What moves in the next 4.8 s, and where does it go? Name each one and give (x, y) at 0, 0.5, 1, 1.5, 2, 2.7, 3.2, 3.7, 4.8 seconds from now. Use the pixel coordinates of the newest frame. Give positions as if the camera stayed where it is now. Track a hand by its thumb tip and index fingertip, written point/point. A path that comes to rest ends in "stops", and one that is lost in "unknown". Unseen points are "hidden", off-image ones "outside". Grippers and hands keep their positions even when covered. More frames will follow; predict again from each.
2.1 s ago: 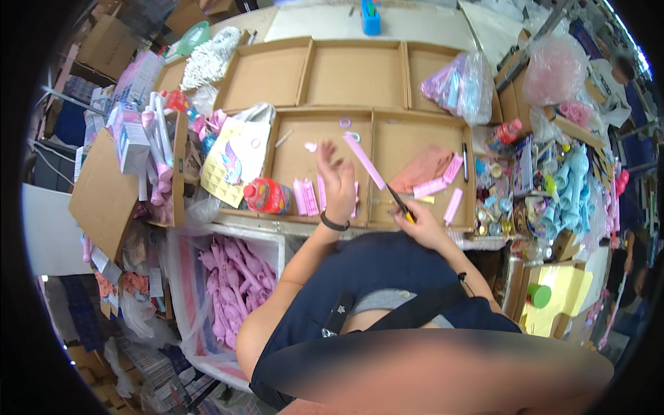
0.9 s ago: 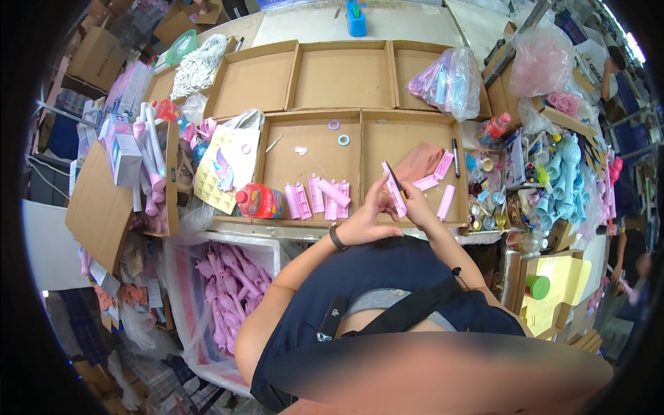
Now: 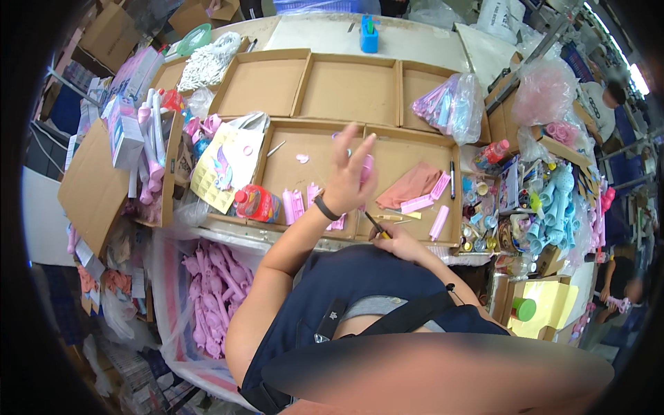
yellow-handled pliers: (379, 227) (402, 202) (402, 204) (381, 220) (397, 199) (384, 220) (400, 196) (403, 201) (421, 190)
pink plastic half-shell: (366, 171) (377, 198) (385, 213) (354, 170) (380, 202) (354, 167) (378, 199) (347, 171) (334, 176)
pink plastic half-shell: (417, 203) (417, 203) (417, 203) (417, 203) (417, 203) (417, 203) (417, 203) (417, 203) (404, 189)
left hand: (372, 171)/(372, 142) (367, 193)/(373, 198) (378, 219)/(396, 213) (363, 171)/(341, 145) (370, 204)/(371, 190) (370, 167)/(355, 145) (371, 193)/(376, 182) (345, 176)/(350, 167) (356, 210)/(357, 202)
right hand: (375, 241)/(373, 238) (394, 219)/(391, 214) (399, 219)/(396, 210) (380, 237)/(377, 232) (392, 217)/(391, 210) (384, 240)/(382, 236) (393, 214)/(392, 207) (395, 214)/(395, 211) (407, 196)/(408, 190)

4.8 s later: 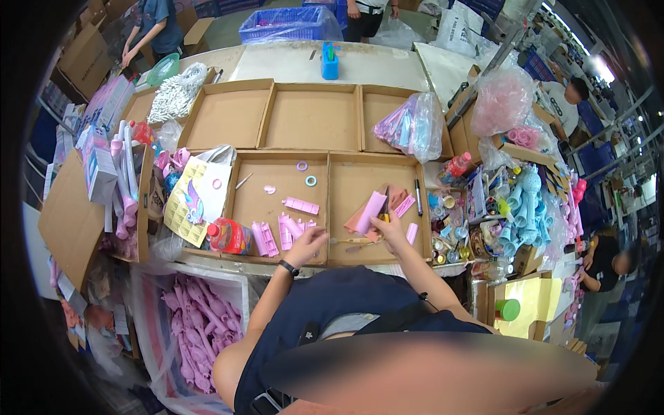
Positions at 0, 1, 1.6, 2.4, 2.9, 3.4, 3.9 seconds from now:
yellow-handled pliers: (387, 211) (369, 237) (370, 229) (351, 228) (369, 224) (357, 230) (354, 228)
pink plastic half-shell: (370, 212) (312, 250) (319, 224) (326, 245) stops
left hand: (325, 236)/(326, 229) (319, 233)/(317, 226) (328, 228)/(324, 211) (327, 226)/(333, 214) stops
right hand: (374, 218)/(375, 212) (363, 242)/(360, 243) (361, 242)/(366, 231) (355, 240)/(356, 227) (359, 239)/(359, 230) (357, 239)/(360, 228) (358, 239)/(358, 225)

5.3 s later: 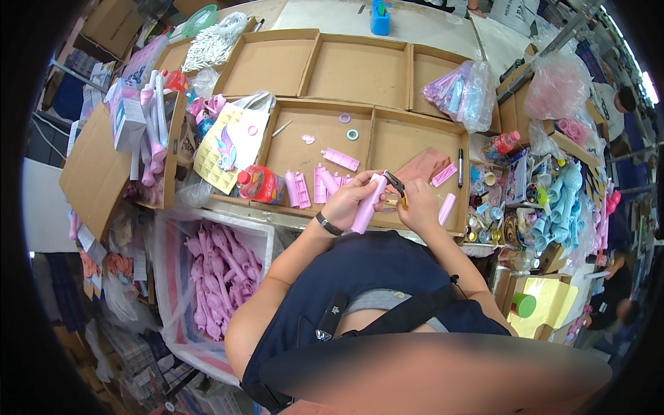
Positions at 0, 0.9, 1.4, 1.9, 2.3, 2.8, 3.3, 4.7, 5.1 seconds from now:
yellow-handled pliers: (398, 187) (409, 194) (388, 212) (417, 171) (409, 184) (409, 182) (403, 178) (396, 179) (405, 182)
pink plastic half-shell: (369, 202) (404, 181) (359, 174) (396, 175) (398, 176) (383, 200) (383, 203) (369, 195) (400, 191)
left hand: (374, 183)/(384, 173) (383, 195)/(383, 169) (362, 135)/(367, 120) (390, 206)/(392, 182) (395, 204)/(396, 198) (355, 176)/(356, 181) (347, 196)/(348, 201) (373, 175)/(382, 160) (379, 184)/(378, 158)
right hand: (401, 198)/(405, 189) (390, 201)/(388, 194) (387, 234)/(382, 227) (411, 190)/(410, 183) (400, 199)/(398, 190) (398, 189)/(404, 185) (398, 190)/(400, 187) (396, 192)/(400, 179) (390, 194)/(392, 186)

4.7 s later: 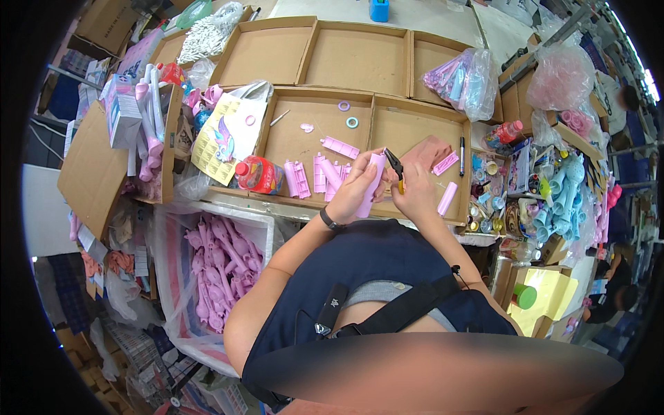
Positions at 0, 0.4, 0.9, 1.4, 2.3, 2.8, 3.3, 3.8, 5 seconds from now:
yellow-handled pliers: (397, 168) (406, 171) (388, 196) (406, 177) (390, 191) (413, 192) (404, 195) (412, 182) (395, 172)
pink plastic half-shell: (369, 185) (401, 180) (362, 132) (382, 175) (370, 132) (291, 110) (291, 110) (289, 106) (362, 193)
left hand: (374, 165)/(383, 149) (380, 174)/(379, 147) (368, 129)/(356, 101) (372, 169)/(382, 171) (376, 139)/(370, 117) (320, 165)/(319, 161) (313, 123)/(309, 119) (311, 113)/(308, 109) (370, 168)/(381, 154)
right hand: (397, 181)/(401, 168) (392, 183)/(394, 175) (385, 216)/(383, 209) (397, 197)/(396, 188) (389, 207)/(389, 201) (402, 205)/(404, 197) (392, 207)/(396, 201) (401, 189)/(399, 186) (392, 184)/(401, 172)

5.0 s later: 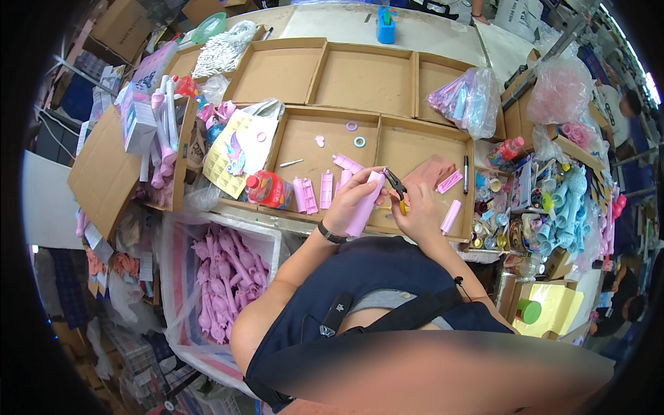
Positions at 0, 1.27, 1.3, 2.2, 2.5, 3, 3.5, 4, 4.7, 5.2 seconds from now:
yellow-handled pliers: (398, 188) (414, 188) (413, 189) (396, 215) (402, 204) (398, 219) (402, 209) (412, 198) (409, 202) (400, 217)
pink plastic half-shell: (365, 203) (393, 193) (392, 196) (369, 181) (384, 211) (369, 164) (375, 174) (404, 199) (398, 205) (379, 163)
left hand: (375, 183)/(385, 170) (390, 201)/(399, 196) (391, 204)/(400, 195) (364, 159)/(365, 155) (389, 216)/(384, 174) (366, 157)/(337, 128) (356, 170)/(372, 163) (385, 207)/(403, 206) (388, 204)/(397, 203) (379, 171)/(387, 158)
right hand: (396, 200)/(405, 188) (405, 202)/(405, 198) (404, 203)/(404, 199) (389, 232)/(392, 228) (394, 219)/(395, 217) (392, 232)/(395, 230) (396, 228)/(397, 225) (401, 210)/(398, 204) (400, 216)/(401, 214) (395, 232)/(397, 229)

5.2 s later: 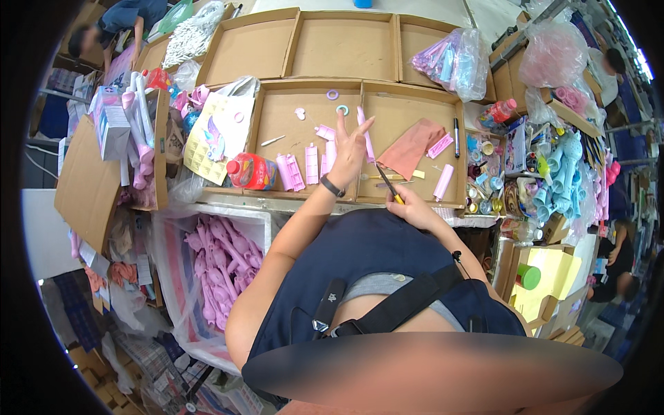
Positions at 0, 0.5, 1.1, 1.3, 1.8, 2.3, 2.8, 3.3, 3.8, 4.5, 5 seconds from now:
yellow-handled pliers: (391, 188) (417, 168) (435, 176) (432, 181) (403, 164) (406, 166) (394, 182) (408, 155) (402, 176) (393, 176) (409, 144)
pink plastic half-shell: (365, 134) (394, 185) (405, 182) (400, 164) (371, 173) (392, 152) (366, 125) (390, 161) (384, 173) (356, 116) (338, 110)
left hand: (365, 141)/(372, 126) (379, 175)/(378, 174) (397, 188)/(400, 178) (396, 174)/(397, 170) (382, 157)/(390, 145) (382, 159)/(383, 147) (374, 126)/(376, 116) (378, 161)/(394, 170) (372, 150)/(377, 147) (365, 160)/(359, 131) (362, 171)/(359, 156)
right hand: (387, 204)/(390, 200) (406, 176)/(410, 176) (423, 181)/(428, 180) (421, 185)/(427, 184) (399, 175)/(408, 167) (396, 175)/(399, 175) (389, 200)/(388, 198) (401, 169)/(402, 164) (394, 192)/(395, 186) (389, 190)/(389, 186) (397, 152)/(399, 151)

